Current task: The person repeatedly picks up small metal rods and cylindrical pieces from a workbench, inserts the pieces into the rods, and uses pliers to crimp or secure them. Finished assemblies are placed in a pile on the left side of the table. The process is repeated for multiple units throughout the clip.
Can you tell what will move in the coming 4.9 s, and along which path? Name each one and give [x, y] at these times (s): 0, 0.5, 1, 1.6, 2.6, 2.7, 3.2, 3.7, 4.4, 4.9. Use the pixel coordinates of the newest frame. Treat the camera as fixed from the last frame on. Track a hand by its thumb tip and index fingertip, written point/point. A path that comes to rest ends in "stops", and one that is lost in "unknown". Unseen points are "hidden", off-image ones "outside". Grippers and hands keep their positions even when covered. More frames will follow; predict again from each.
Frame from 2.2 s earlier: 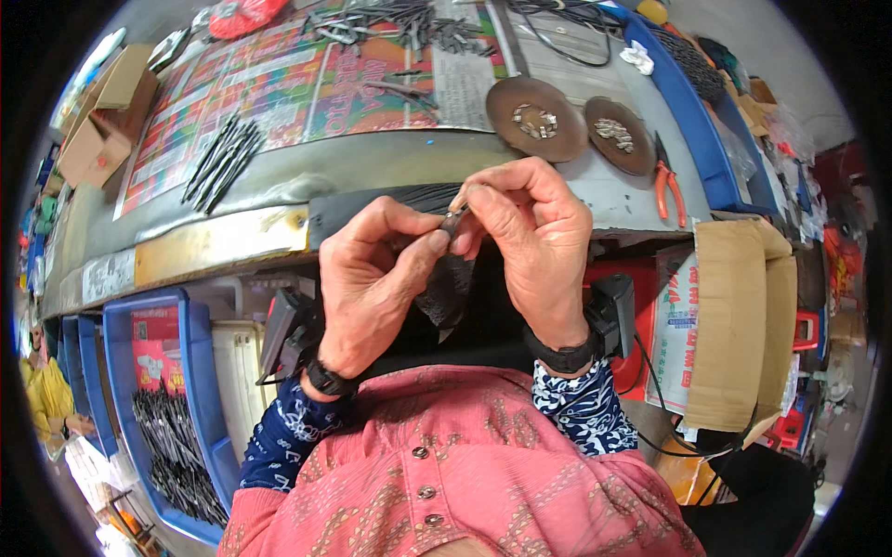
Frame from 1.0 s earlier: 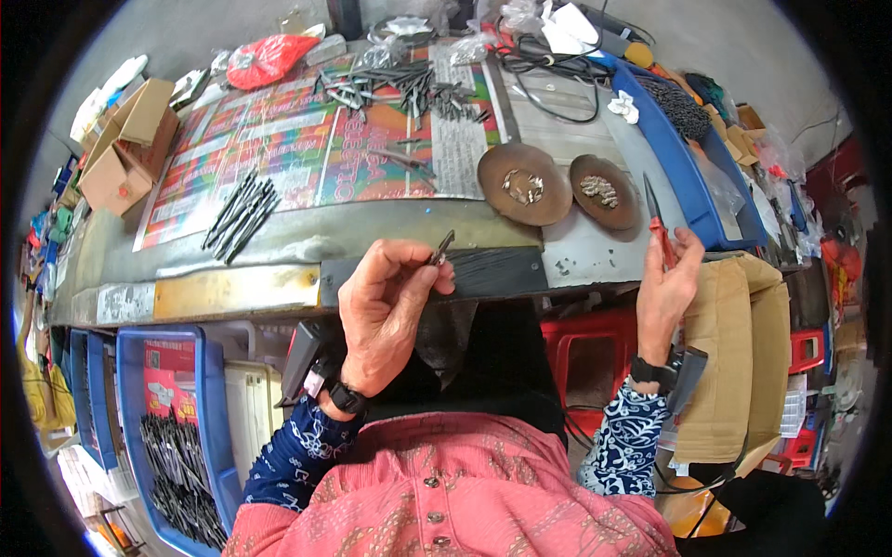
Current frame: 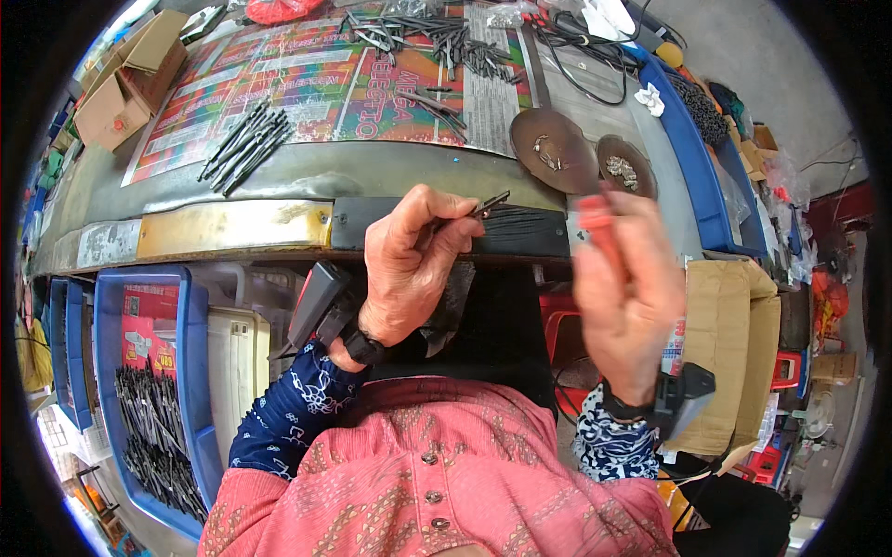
red-handled pliers: [592, 209] [588, 209] [669, 219] [662, 208] stops
dark metal rod with tip: [481, 209] [481, 209] [432, 223] [400, 234] [340, 162] [285, 159] hidden hidden hidden hidden
left hand: [472, 223]/[466, 214] [471, 222]/[468, 212] [421, 238]/[425, 223] [379, 246]/[392, 234] [336, 176]/[336, 172] [279, 166]/[275, 163] [274, 153]/[272, 148] [425, 132]/[437, 123] [432, 133]/[444, 130] [433, 125]/[433, 116]
right hand: [575, 245]/[591, 222] [575, 237]/[590, 222] [656, 229]/[664, 240] [655, 214]/[667, 222] [609, 210]/[618, 200] [599, 209]/[606, 199] [571, 201]/[580, 191] [566, 199]/[573, 189] [543, 186]/[558, 168] [558, 191]/[564, 183]

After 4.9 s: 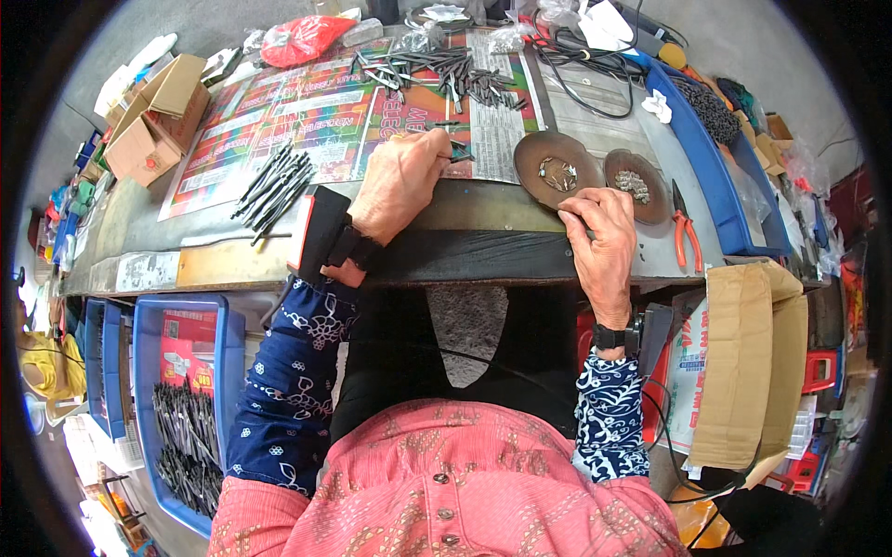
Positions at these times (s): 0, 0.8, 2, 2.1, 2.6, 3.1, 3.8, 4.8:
dark metal rod: [459, 159] [489, 244] [491, 279] [489, 278] [485, 278] [485, 278] [483, 277] hidden
left hand: [442, 159]/[441, 150] [476, 250]/[484, 242] [479, 288]/[489, 275] [480, 289]/[489, 273] [482, 293]/[484, 273] [477, 298]/[483, 275] [472, 293]/[476, 270] [451, 274]/[445, 282]
right hand: [566, 213]/[570, 205] [554, 241]/[559, 235] [507, 275]/[516, 265] [506, 275]/[516, 268] [500, 280]/[508, 272] [497, 273]/[498, 268] [495, 273]/[497, 266] [487, 175]/[487, 170]

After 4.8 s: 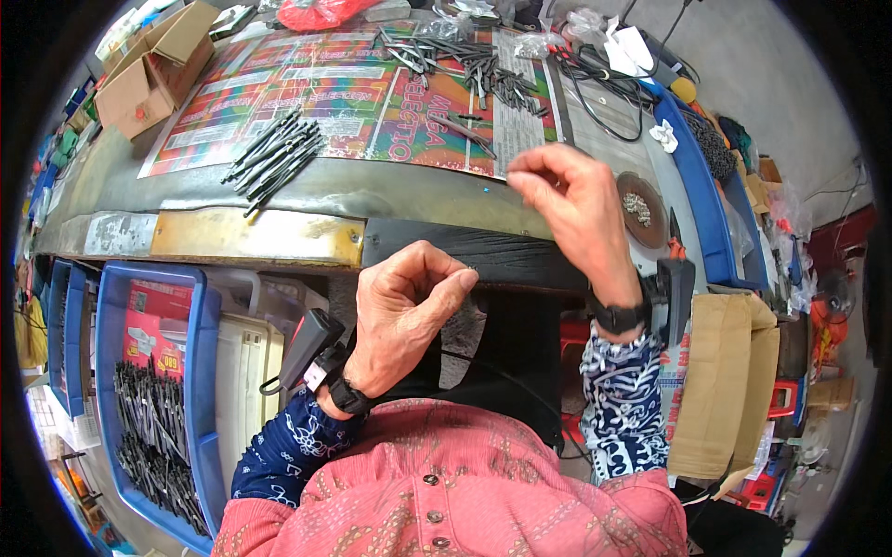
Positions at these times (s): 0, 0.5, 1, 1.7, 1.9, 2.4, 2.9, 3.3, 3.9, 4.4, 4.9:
short dark metal tip piece: [470, 117] [468, 116] [495, 119] [501, 300] [506, 300] [522, 294] [517, 290] [516, 292] [511, 299] [516, 294] [509, 259]
left hand: [470, 273]/[461, 281] [473, 276]/[465, 284] [463, 269]/[458, 277] [489, 286]/[490, 291] [495, 290]/[494, 293] [488, 296]/[490, 294] [490, 305]/[490, 300] [490, 305]/[490, 301] [493, 310]/[489, 306] [501, 305]/[496, 307] [482, 282]/[485, 280]
right hand: [518, 177]/[515, 172] [477, 114]/[478, 108] [500, 120]/[505, 119] [507, 307]/[511, 294] [509, 308]/[515, 292] [541, 278]/[531, 268] [535, 270]/[528, 260] [532, 272]/[526, 263] [520, 278]/[515, 271] [523, 276]/[521, 266] [654, 257]/[658, 252]

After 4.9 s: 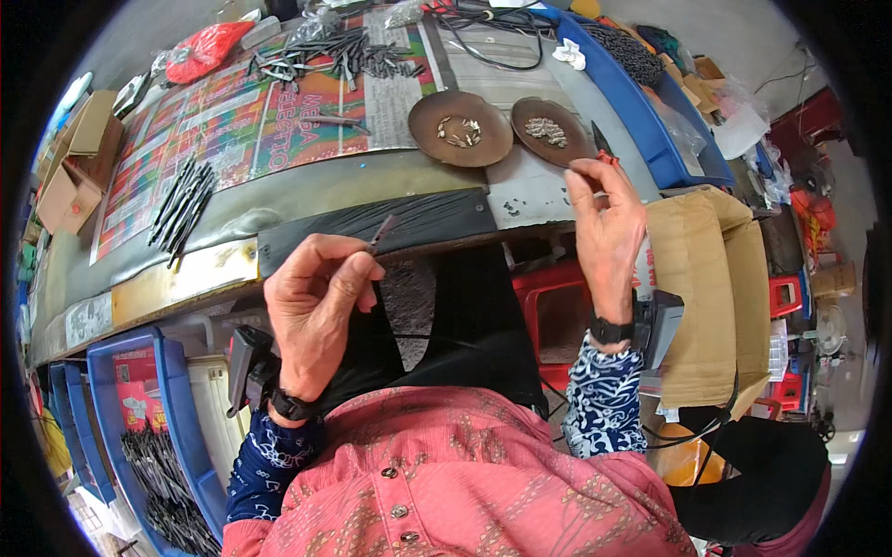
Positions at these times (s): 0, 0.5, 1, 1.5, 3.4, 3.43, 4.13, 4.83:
red-handled pliers: [606, 156] [606, 158] [595, 149] [449, 153] [599, 158] stops
dark metal rod: [375, 242] [362, 196] [375, 195] [374, 196] [385, 226] [385, 226] [396, 231] [399, 243]
short dark metal tip piece: [386, 226] [372, 179] [385, 179] [384, 180] [397, 205] [397, 205] [407, 207] [410, 217]
left hand: [364, 257]/[369, 254] [354, 209]/[357, 203] [367, 208]/[366, 201] [365, 208]/[366, 203] [374, 248]/[377, 224] [374, 249]/[377, 225] [383, 253]/[386, 237] [387, 268]/[389, 248]
right hand: [571, 174]/[577, 168] [596, 176]/[618, 158] [599, 167]/[620, 147] [454, 188]/[476, 151] [549, 163]/[570, 140] [547, 163]/[569, 141] [545, 160]/[552, 156] [409, 269]/[411, 250]

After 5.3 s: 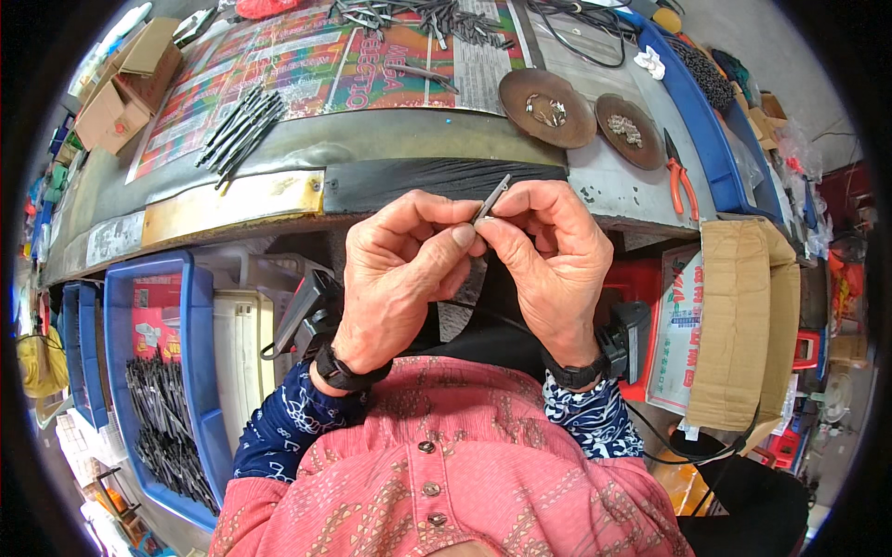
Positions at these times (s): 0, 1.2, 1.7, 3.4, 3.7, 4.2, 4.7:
dark metal rod: [485, 207] [479, 195] [466, 207] [384, 190] [382, 190] [460, 157] [253, 135]
short dark metal tip piece: [502, 185] [492, 178] hidden [401, 177] [396, 181] hidden hidden
left hand: [465, 231]/[474, 213] [457, 224]/[463, 206] [449, 228]/[457, 210] [364, 206]/[371, 194] [355, 215]/[374, 195] [432, 168]/[440, 163] [245, 141]/[246, 133]
right hand: [486, 222]/[498, 211] [472, 209]/[483, 210] [463, 191]/[514, 130] [504, 163]/[523, 181] [502, 169]/[521, 180] [505, 174]/[521, 186] [512, 175]/[528, 184]

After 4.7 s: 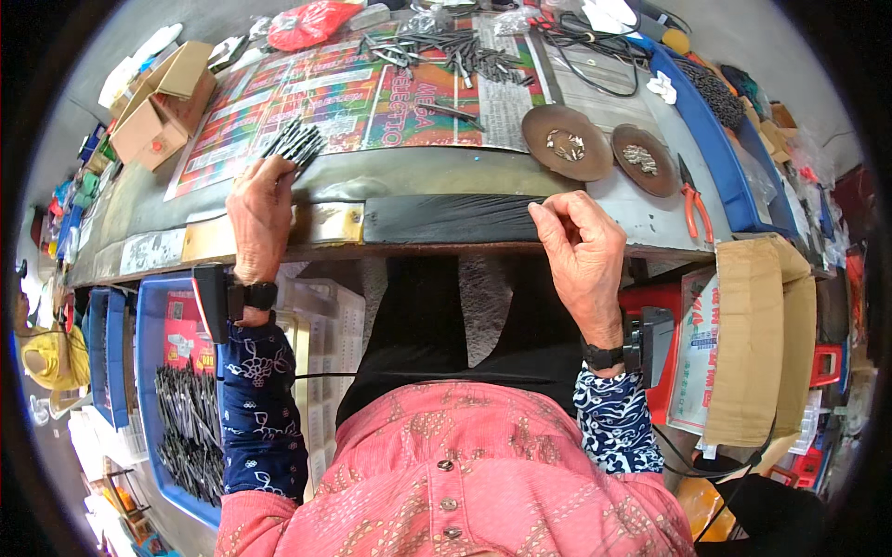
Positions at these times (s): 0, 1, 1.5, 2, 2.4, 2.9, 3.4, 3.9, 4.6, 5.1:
dark metal rod: [447, 111] [447, 111] [447, 111] [456, 117] [465, 112] [466, 182] [519, 238] [512, 248] stops
left hand: [287, 171]/[288, 164] [335, 158]/[332, 157] [419, 114]/[416, 111] [436, 114]/[437, 109] [446, 126]/[447, 115] [468, 201]/[475, 186] [489, 256]/[497, 245] [491, 263]/[509, 242] [492, 272]/[503, 243] [499, 276]/[508, 246]
right hand: [535, 209]/[550, 216] [562, 178]/[575, 160] [570, 181]/[575, 174] [573, 183]/[578, 178] [581, 179]/[586, 175] [556, 205]/[565, 198] [544, 237]/[548, 223] [534, 248]/[537, 235] [526, 249]/[532, 240] [524, 247]/[526, 240]

